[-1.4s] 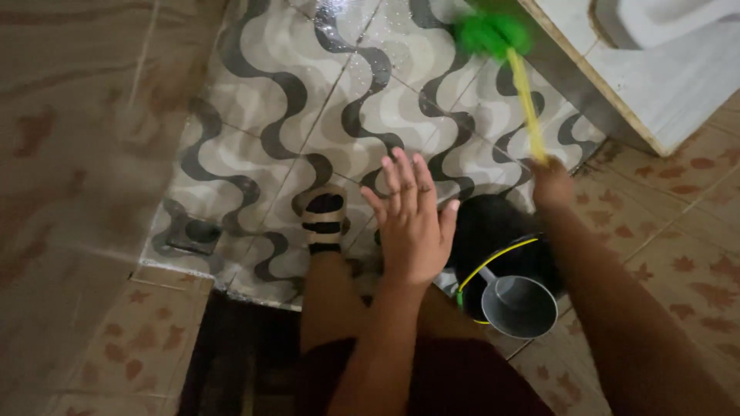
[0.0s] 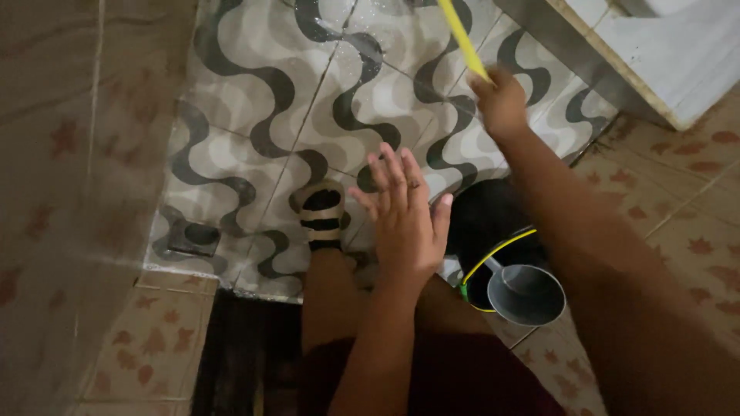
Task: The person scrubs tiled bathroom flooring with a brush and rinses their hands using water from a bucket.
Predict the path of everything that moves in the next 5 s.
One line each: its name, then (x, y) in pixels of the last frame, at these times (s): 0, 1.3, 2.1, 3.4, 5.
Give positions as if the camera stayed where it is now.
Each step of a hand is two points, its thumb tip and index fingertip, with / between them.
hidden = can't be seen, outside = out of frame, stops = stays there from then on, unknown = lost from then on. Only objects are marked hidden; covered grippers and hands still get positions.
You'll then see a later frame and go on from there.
green scrub brush with yellow handle: (462, 40) (509, 66) (464, 51) (500, 57) (506, 73)
left hand: (449, 196)/(406, 152) (446, 191)/(405, 145) (448, 193)/(407, 147) (445, 195)/(405, 149) (364, 232)/(358, 187)
right hand: (487, 90)/(490, 92) (525, 126)/(528, 131) (478, 97)/(484, 106) (493, 106)/(493, 120) (481, 122)/(479, 119)

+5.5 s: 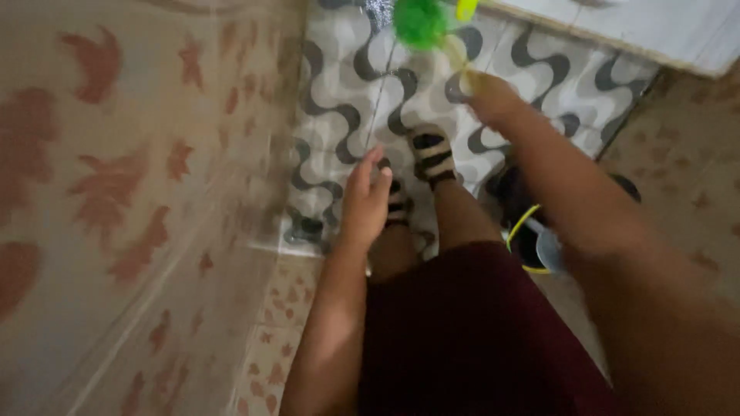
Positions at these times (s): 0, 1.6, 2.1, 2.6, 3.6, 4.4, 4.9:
green scrub brush with yellow handle: (451, 52) (524, 81) (513, 67) (460, 58) (390, 47) (509, 94) (503, 115)
left hand: (387, 170)/(379, 148) (404, 148)/(374, 113) (400, 142)/(368, 108) (399, 145)/(368, 113) (397, 143)/(368, 111) (412, 148)/(389, 115) (425, 151)/(403, 118)
right hand: (451, 101)/(456, 93) (470, 111)/(465, 98) (483, 85)/(484, 84) (446, 85)/(444, 83) (379, 68)/(378, 70) (467, 121)/(472, 113) (471, 139)/(479, 130)

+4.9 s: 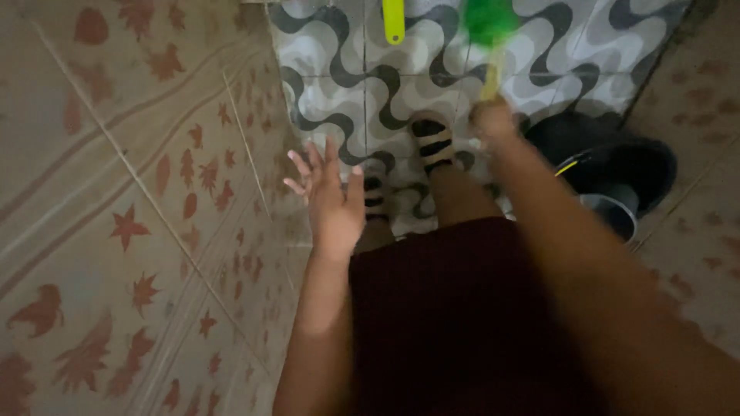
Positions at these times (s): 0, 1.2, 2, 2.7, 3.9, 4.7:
green scrub brush with yellow handle: (493, 69) (473, 99) (377, 80) (375, 93) (415, 110) (434, 115)
left hand: (358, 170)/(329, 139) (346, 164)/(325, 129) (339, 155)/(316, 123) (358, 160)/(343, 125) (383, 156)/(363, 122) (370, 136)/(344, 101)
right hand: (459, 108)/(469, 93) (462, 106)/(475, 85) (355, 104)/(365, 80) (369, 135)/(381, 104) (386, 138)/(400, 123) (404, 138)/(411, 125)

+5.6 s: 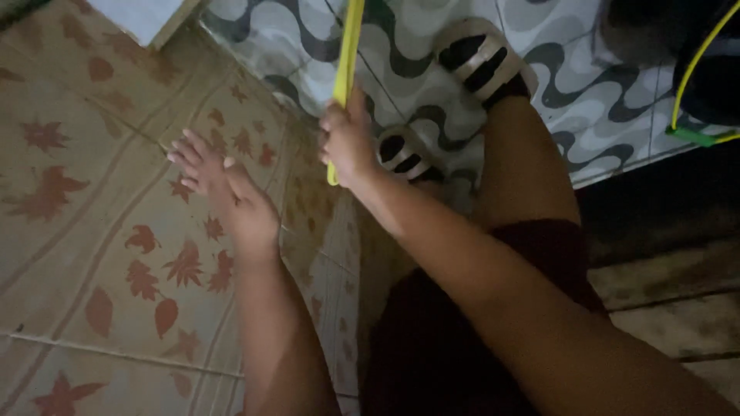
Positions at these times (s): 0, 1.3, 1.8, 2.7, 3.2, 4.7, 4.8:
green scrub brush with yellow handle: (348, 49) (360, 30) outside outside outside outside (272, 47)
left hand: (228, 157)/(186, 131) (231, 141)/(187, 112) (269, 129)/(230, 95) (340, 78)/(293, 31) (357, 70)/(318, 20) (332, 112)/(302, 73) (327, 120)/(292, 78)
right hand: (328, 118)/(333, 97) (339, 89)/(357, 49) (422, 41)/(435, 3) (435, 24)/outside (448, 30)/(460, 5) (355, 82)/(373, 37) (354, 79)/(366, 54)

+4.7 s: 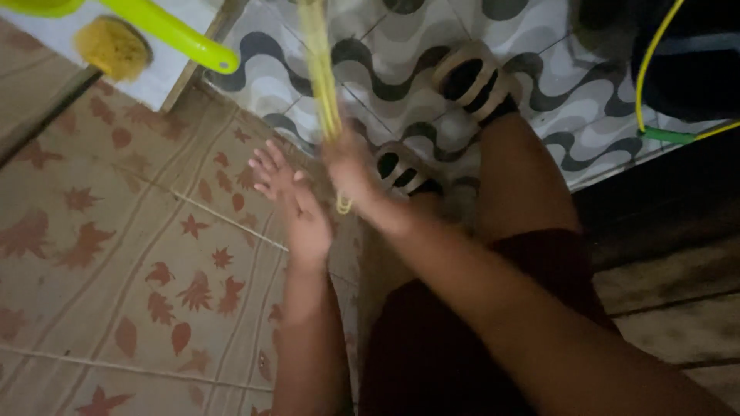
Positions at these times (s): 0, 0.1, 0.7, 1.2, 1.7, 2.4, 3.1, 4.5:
green scrub brush with yellow handle: (321, 69) (249, 119) (308, 90) (320, 87) (351, 73) (279, 109) (262, 112) (395, 131)
left hand: (298, 176)/(270, 145) (294, 183)/(262, 151) (268, 192)/(241, 164) (256, 207)/(225, 177) (258, 208)/(228, 179) (264, 201)/(233, 172) (254, 211)/(224, 178) (415, 181)/(430, 166)
right hand: (325, 139)/(337, 99) (325, 136)/(334, 112) (316, 149)/(320, 125) (330, 147)/(332, 140) (348, 114)/(349, 110) (297, 168)/(294, 125) (301, 177)/(298, 153) (461, 260)/(459, 209)

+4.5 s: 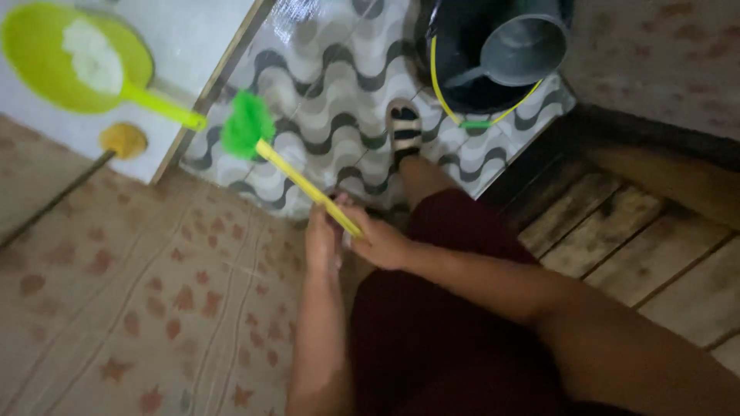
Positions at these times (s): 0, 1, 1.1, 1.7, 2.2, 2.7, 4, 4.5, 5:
green scrub brush with yellow handle: (291, 174) (428, 14) outside (300, 76) (320, 49) outside (291, 77) (274, 107) (262, 103)
grey plastic water dipper: (520, 52) outside outside outside outside outside outside outside outside
left hand: (318, 204)/(331, 195) (430, 54)/(421, 43) (430, 40)/(417, 30) (322, 100)/(317, 99) (344, 76)/(340, 73) outside (314, 104)/(310, 102) (297, 125)/(291, 122) (283, 113)/(282, 112)
right hand: (350, 242)/(343, 212) (510, 72)/(513, 73) (529, 69)/(532, 69) (435, 67)/(434, 68) outside outside (379, 44)/(380, 18) (320, 86)/(313, 58) (361, 93)/(354, 70)

